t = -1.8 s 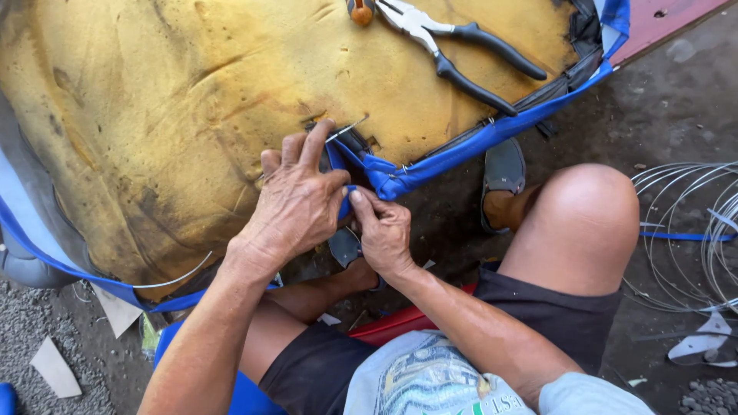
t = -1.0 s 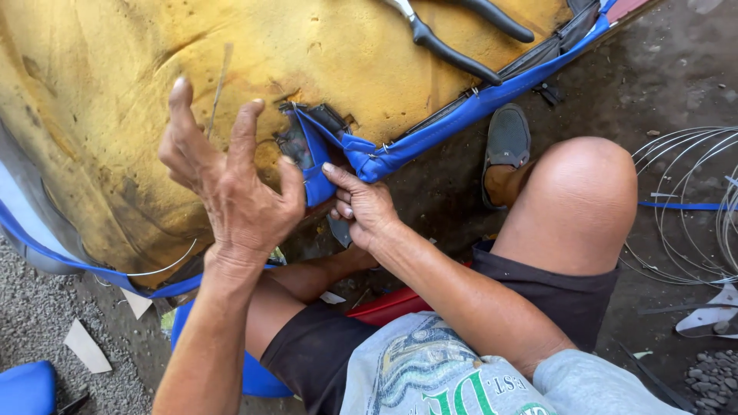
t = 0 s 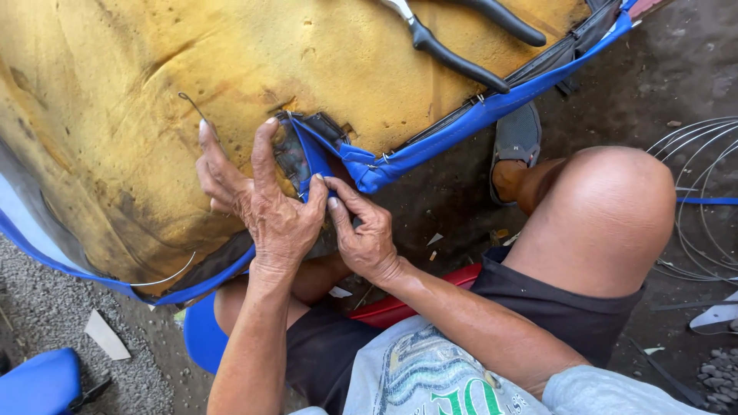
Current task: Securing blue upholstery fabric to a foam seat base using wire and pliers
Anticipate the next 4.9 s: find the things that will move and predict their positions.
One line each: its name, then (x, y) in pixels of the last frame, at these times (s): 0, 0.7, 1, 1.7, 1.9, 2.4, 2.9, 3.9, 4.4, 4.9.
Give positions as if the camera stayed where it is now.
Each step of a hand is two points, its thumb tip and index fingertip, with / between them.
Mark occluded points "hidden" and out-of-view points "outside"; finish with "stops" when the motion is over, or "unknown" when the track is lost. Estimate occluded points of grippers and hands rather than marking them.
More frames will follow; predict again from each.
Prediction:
short piece of metal wire: (201, 114) hidden hidden (321, 278) (344, 304) (219, 199) (242, 171) (246, 217) (259, 218) (250, 195)
left hand: (315, 181)/(271, 122) (236, 257)/(164, 206) (251, 340)/(177, 327) (336, 290)/(297, 268) (341, 297)/(328, 287) (310, 230)/(310, 199) (328, 193)/(314, 194) (319, 177)/(301, 169) (326, 177)/(314, 169) (323, 174)/(317, 178)
right hand: (332, 201)/(327, 179) (349, 223)/(352, 195) (371, 232)/(371, 210) (366, 247)/(355, 221) (355, 206)/(362, 179) (328, 214)/(320, 202) (337, 182)/(331, 182) (325, 170)/(334, 176) stops

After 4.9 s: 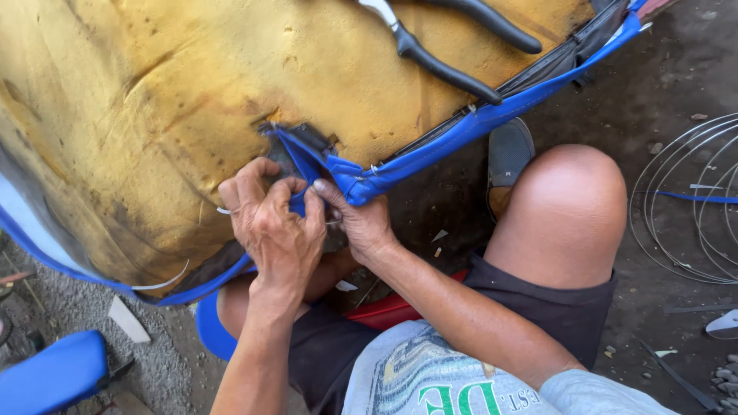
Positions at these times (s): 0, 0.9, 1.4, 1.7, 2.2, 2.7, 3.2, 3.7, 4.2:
short piece of metal wire: (233, 212) (328, 251) (348, 262) (353, 234) (332, 195) (329, 195) hidden hidden hidden
blue upholstery fabric: (346, 182) (347, 172) (359, 153) (352, 166) (351, 177) (349, 176) (350, 178) (352, 174) (351, 170)
left hand: (308, 188)/(301, 193) (304, 194)/(301, 193) (302, 179)/(303, 180) (310, 191)/(303, 188) (318, 186)/(307, 183) (316, 186)/(305, 183) (317, 184)/(311, 186) (304, 171)/(310, 175) (299, 170)/(306, 180)
right hand: (315, 181)/(325, 187) (339, 248)/(331, 250) (364, 266)/(355, 257) (373, 240)/(359, 226) (342, 205)/(333, 191) (337, 202)/(329, 188) (330, 193)/(320, 182) (332, 199)/(323, 190) (332, 202)/(328, 199)

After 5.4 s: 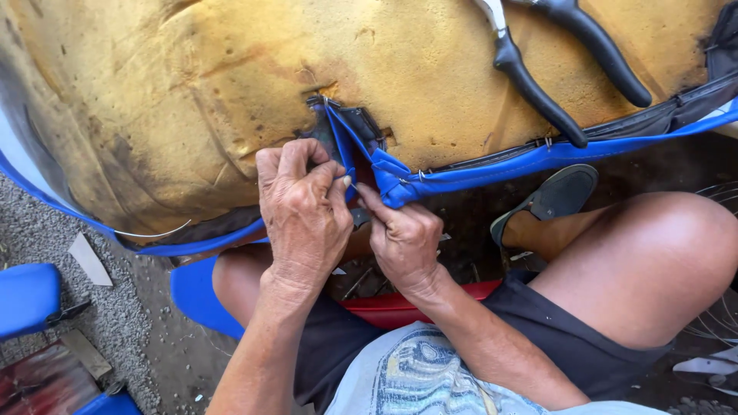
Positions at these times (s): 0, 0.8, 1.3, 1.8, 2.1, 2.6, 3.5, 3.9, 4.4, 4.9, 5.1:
black-handled pliers: (544, 44) (544, 44) (544, 44) (544, 44) (544, 44) (510, 22) (423, 145) (423, 141) (426, 135) (417, 143) (415, 147)
blue upholstery fabric: (390, 181) (378, 187) (379, 189) (372, 195) (382, 191) (388, 179) (375, 188) (375, 187) (380, 189) stops
left hand: (340, 176)/(340, 186) (335, 178)/(318, 170) (331, 179)/(314, 178) (323, 188)/(320, 199) (341, 206)/(339, 198) (354, 216)/(345, 183) (358, 202)/(343, 183) (374, 204)/(343, 182) (375, 210)/(342, 184) (372, 204)/(351, 181) (372, 204)/(348, 180)
right hand: (369, 203)/(359, 186) (360, 200)/(346, 185) (366, 198)/(347, 192) (365, 194)/(348, 189) (356, 221)/(349, 201) (497, 112)/(559, 23) (466, 178)/(434, 163) (465, 168)/(444, 157) (467, 162)/(446, 145) (458, 172)/(442, 154) (451, 178)/(438, 158)

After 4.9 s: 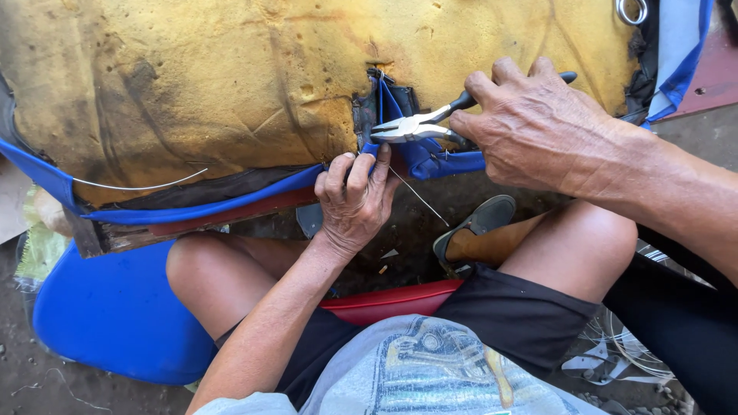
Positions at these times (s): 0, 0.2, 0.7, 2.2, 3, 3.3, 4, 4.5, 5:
black-handled pliers: (447, 124) (443, 129) (441, 130) (460, 188) (444, 185) (441, 189) (445, 190) stops
short piece of metal wire: (417, 196) (417, 196) (431, 197) (381, 67) (378, 67) (382, 68) (399, 82) (405, 85) (408, 87)
blue upholstery fabric: (413, 159) (414, 161) (417, 162) (415, 143) stops
left hand: (400, 174)/(387, 148) (400, 173)/(385, 147) (411, 175)/(398, 155) (377, 95)/(382, 97) (378, 91)/(383, 91) (376, 91)/(382, 94) (377, 94)/(386, 108) (371, 96)/(386, 105) (373, 99)/(389, 101)
right hand: (491, 143)/(478, 129) (484, 149)/(470, 134) (486, 143)/(468, 127) (501, 225)/(455, 218) (489, 216)/(462, 218) (482, 217)/(473, 218) (496, 219)/(464, 223) (496, 219)/(465, 224) (486, 223)/(470, 222)

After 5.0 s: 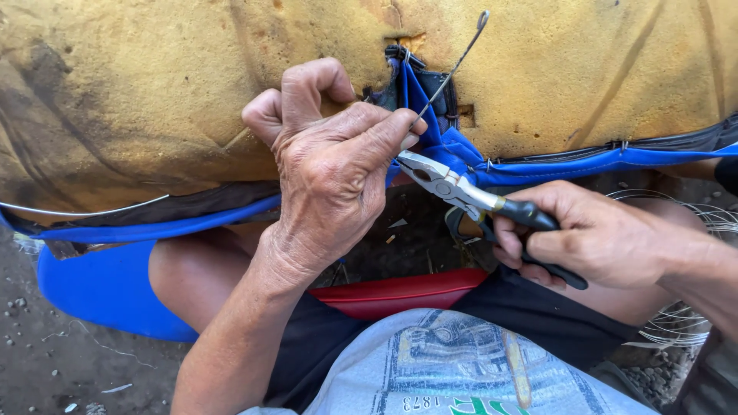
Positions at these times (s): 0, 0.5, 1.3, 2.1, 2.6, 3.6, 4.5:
black-handled pliers: (484, 207) (446, 203) (476, 170) (464, 168) (495, 217) (401, 204) (405, 224)
short piece of metal wire: (447, 78) (448, 68) (403, 93) (415, 82) (421, 20) (421, 49) (413, 7)
left hand: (399, 117)/(422, 116) (414, 108)/(420, 115) (383, 120)/(405, 136) (395, 111)/(410, 120) (411, 90)/(381, 118) (426, 102)/(427, 124) (410, 84)/(417, 65)
right hand: (533, 258)/(514, 259) (476, 261)/(468, 230) (500, 236)/(503, 170) (496, 191)/(511, 189) (513, 286)/(492, 252) (401, 221)/(353, 243) (401, 275)/(394, 237)

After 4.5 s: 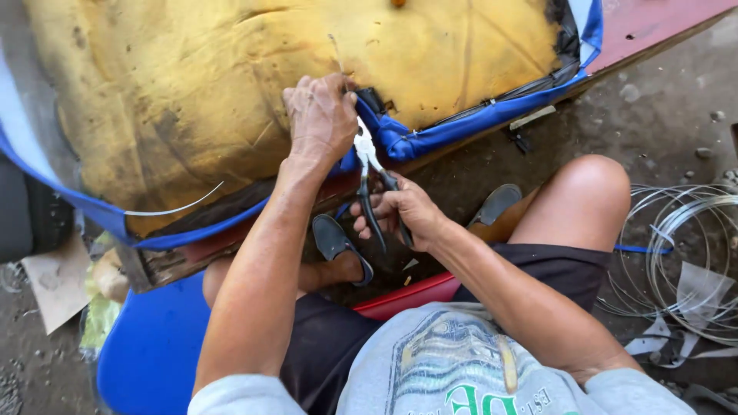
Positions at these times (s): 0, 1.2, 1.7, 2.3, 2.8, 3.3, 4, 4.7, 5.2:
black-handled pliers: (374, 180) (394, 225) (459, 128) (435, 77) (435, 77) (435, 77) (435, 77) (435, 77) hidden
short piece of metal wire: (338, 58) hidden hidden (314, 292) (395, 214) (514, 106) (468, 82) (419, 64) (363, 121)
blue upholstery fabric: (392, 141) (392, 141) (392, 141) (392, 141) (392, 141) (382, 141) (378, 167) (410, 148) (394, 152)
yellow foam seat base: (288, 63) (288, 63) (288, 63) (288, 63) (288, 63) (249, 70) (220, 206) stops
left hand: (349, 95)/(352, 87) (214, 109)/(227, 95) (193, 296)/(195, 296) (325, 276)/(328, 277) (169, 258)/(145, 262) (135, 215)/(119, 216) (224, 281)/(214, 270) (261, 248)/(262, 245) (250, 250)/(246, 259)
right hand: (382, 218)/(371, 194) (416, 265)/(381, 245) (482, 140)/(469, 130) (357, 278)/(344, 263) (431, 228)/(421, 226) (495, 119)/(488, 120) (506, 99)/(493, 91) (465, 69)/(458, 39) (281, 252)/(268, 244)

